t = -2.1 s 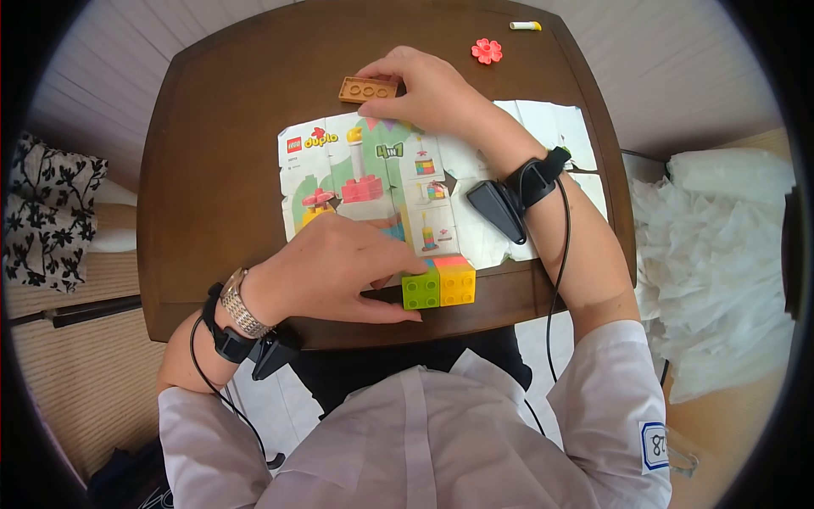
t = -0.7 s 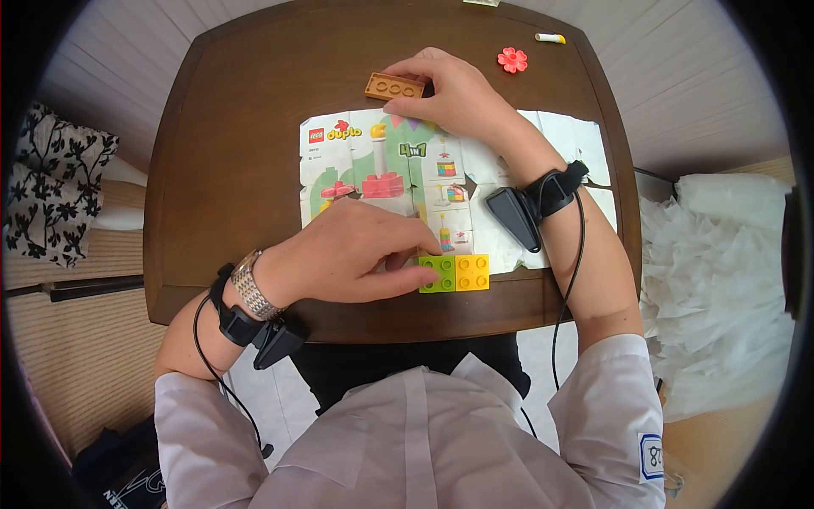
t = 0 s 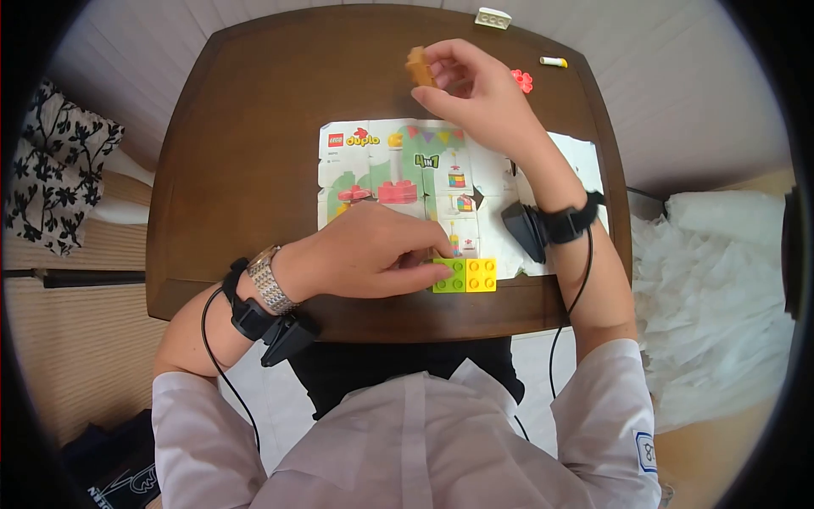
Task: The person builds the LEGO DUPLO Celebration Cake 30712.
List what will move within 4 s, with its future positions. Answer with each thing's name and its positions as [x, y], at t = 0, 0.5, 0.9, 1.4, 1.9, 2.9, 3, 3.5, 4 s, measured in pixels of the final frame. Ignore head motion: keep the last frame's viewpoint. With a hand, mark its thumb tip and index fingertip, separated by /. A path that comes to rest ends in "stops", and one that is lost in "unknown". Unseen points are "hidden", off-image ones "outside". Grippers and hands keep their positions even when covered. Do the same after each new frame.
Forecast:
brown DUPLO plate: [420, 70] [483, 245] [489, 259] [496, 267] [515, 232] [508, 236] [507, 233] [497, 227] [496, 225]
left hand: [439, 273]/[441, 258] [436, 273]/[432, 261] [431, 272]/[436, 259] [430, 259]/[438, 246] [344, 106]/[395, 136] [364, 119]/[399, 153] [368, 121]/[399, 155] [378, 130]/[403, 160] [401, 149]/[407, 175]
right hand: [416, 95]/[421, 61] [471, 276]/[480, 192] [473, 280]/[486, 224] [485, 286]/[493, 250] [504, 242]/[512, 212] [496, 242]/[506, 215] [496, 239]/[506, 213] [491, 236]/[499, 212] [489, 235]/[499, 207]

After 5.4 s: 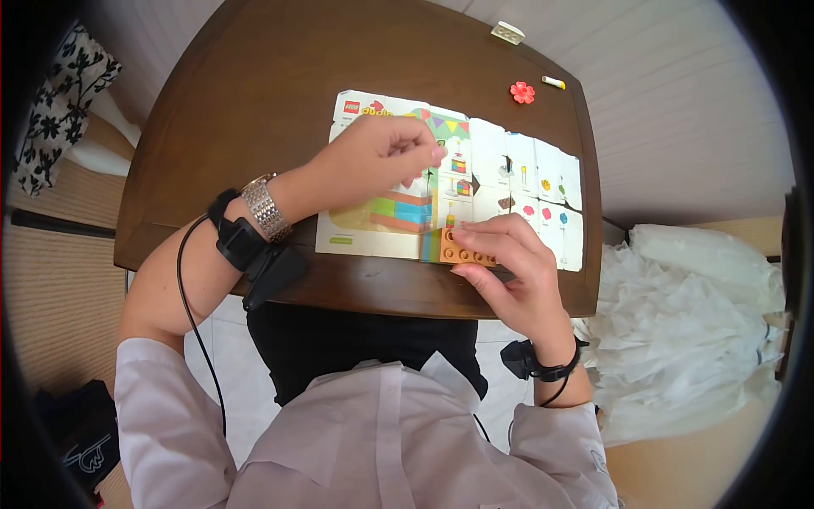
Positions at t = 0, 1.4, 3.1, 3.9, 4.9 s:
white curved DUPLO brick: [507, 33] [499, 30] [470, 248] stops
coral flower piece: [521, 93] [521, 93] [521, 93] [521, 93] [537, 97]
left hand: [437, 152]/[430, 167] [429, 203]/[429, 200] [431, 144]/[428, 146] [429, 147]/[424, 149] [435, 162]/[431, 164]
right hand: [458, 266]/[459, 234] [494, 25]/[491, 19] [458, 270]/[458, 225] [468, 277]/[477, 186] [527, 96]/[528, 85]

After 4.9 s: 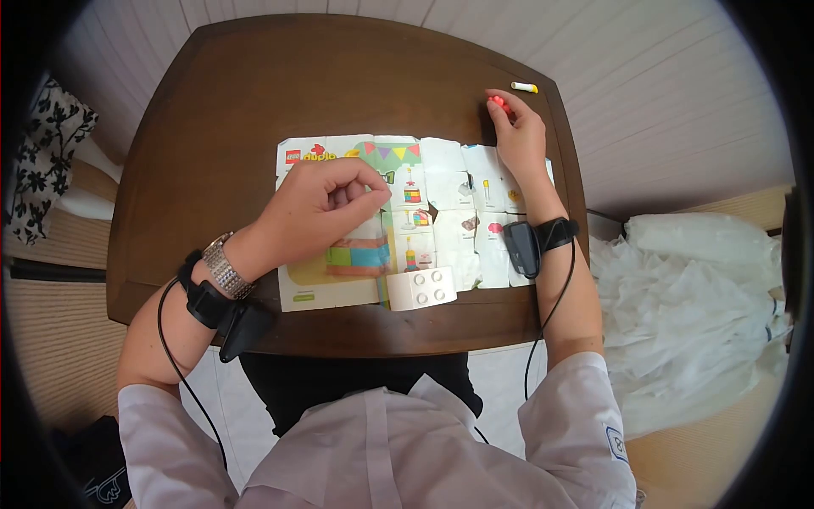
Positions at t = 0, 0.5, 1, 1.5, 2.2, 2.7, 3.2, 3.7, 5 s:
stack of green, yellow, blue and coral DUPLO bricks: [385, 291] [385, 291] [385, 291] [385, 291] [385, 291] [385, 291] [404, 306] [400, 298] [401, 233]
brown DUPLO plate: hidden hidden hidden hidden hidden hidden [409, 296] [407, 277] [404, 223]
white curved DUPLO brick: [422, 289] [422, 289] [422, 289] [422, 289] [422, 289] [422, 289] [422, 280] [402, 257] [398, 200]
coral flower piece: [499, 104] [481, 141] [433, 299] [462, 276] [486, 277] [433, 296] [477, 311] [465, 269] [445, 166]
left hand: [377, 199]/[376, 200] [378, 205]/[377, 204] [380, 205]/[377, 206] [380, 209]/[380, 207] [381, 206]/[379, 207] [382, 216]/[378, 215] [382, 223]/[378, 222] [385, 286]/[403, 231] [389, 233]/[390, 186]
right hand: [488, 104]/[487, 92] [493, 139]/[467, 108] [425, 322]/[413, 269] [450, 290]/[445, 254] [453, 302]/[479, 217] [415, 325]/[416, 261] [425, 303]/[422, 254] [419, 250]/[405, 225] [425, 169]/[410, 118]

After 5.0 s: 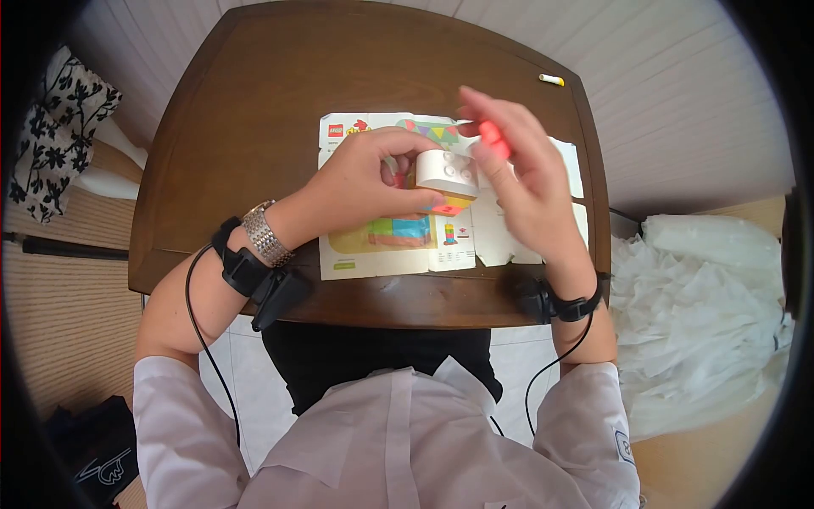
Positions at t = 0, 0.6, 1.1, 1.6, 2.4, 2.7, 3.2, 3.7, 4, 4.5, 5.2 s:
stack of green, yellow, blue and coral DUPLO bricks: [446, 205] [444, 213] [444, 216] hidden hidden hidden [430, 211] stops
white curved DUPLO brick: [446, 172] [432, 175] [430, 183] stops
coral flower piece: [495, 140] [460, 176] [461, 185] stops
left hand: [437, 203]/[436, 161] [437, 207]/[437, 166] [429, 214]/[437, 170] [431, 215]/[431, 178] [436, 214]/[434, 179] [435, 216]/[435, 177] [396, 118]/[422, 131] [389, 97]/[416, 128] [389, 97]/[413, 128] [390, 101]/[413, 131] [397, 106]/[417, 133]
right hand: [479, 141]/[466, 96] [443, 189]/[431, 135] [448, 196]/[438, 146] [450, 186]/[435, 152] [448, 200]/[440, 159] [448, 202]/[440, 164] [535, 123]/[520, 94] [516, 369]/[510, 371] [481, 408]/[483, 386] [527, 418]/[534, 402] [486, 404]/[481, 385]

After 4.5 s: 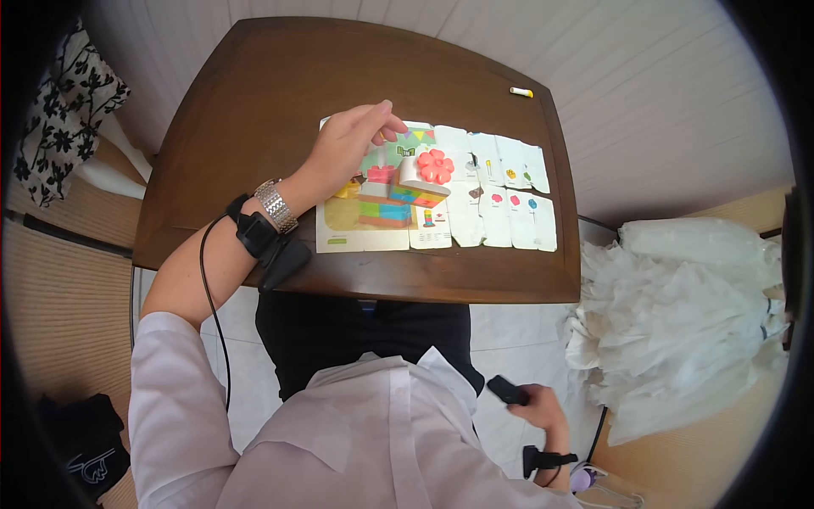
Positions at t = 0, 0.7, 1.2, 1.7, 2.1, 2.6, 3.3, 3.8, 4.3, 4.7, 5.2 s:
white toy candle with yellow flame: [521, 92] [521, 92] [521, 92] [521, 92] [521, 92] [521, 92] [514, 90] [507, 88] [460, 151] stops
left hand: [383, 103]/[399, 129] [388, 107]/[403, 131] [394, 120]/[405, 141] [381, 104]/[396, 128] [376, 98]/[393, 124] [393, 122]/[405, 136] [407, 205]/[412, 171] [376, 97]/[403, 119] [414, 202]/[425, 167] [415, 202]/[425, 169] [403, 155]/[418, 146]
right hand: [511, 405]/[517, 389] [470, 395]/[464, 377] [468, 398]/[467, 383] [469, 397]/[466, 379] [466, 388]/[473, 351] [511, 362]/[501, 334] [508, 80]/[524, 79] [500, 77]/[500, 72] [455, 152]/[452, 127] [443, 159]/[440, 136] [516, 178]/[532, 124]

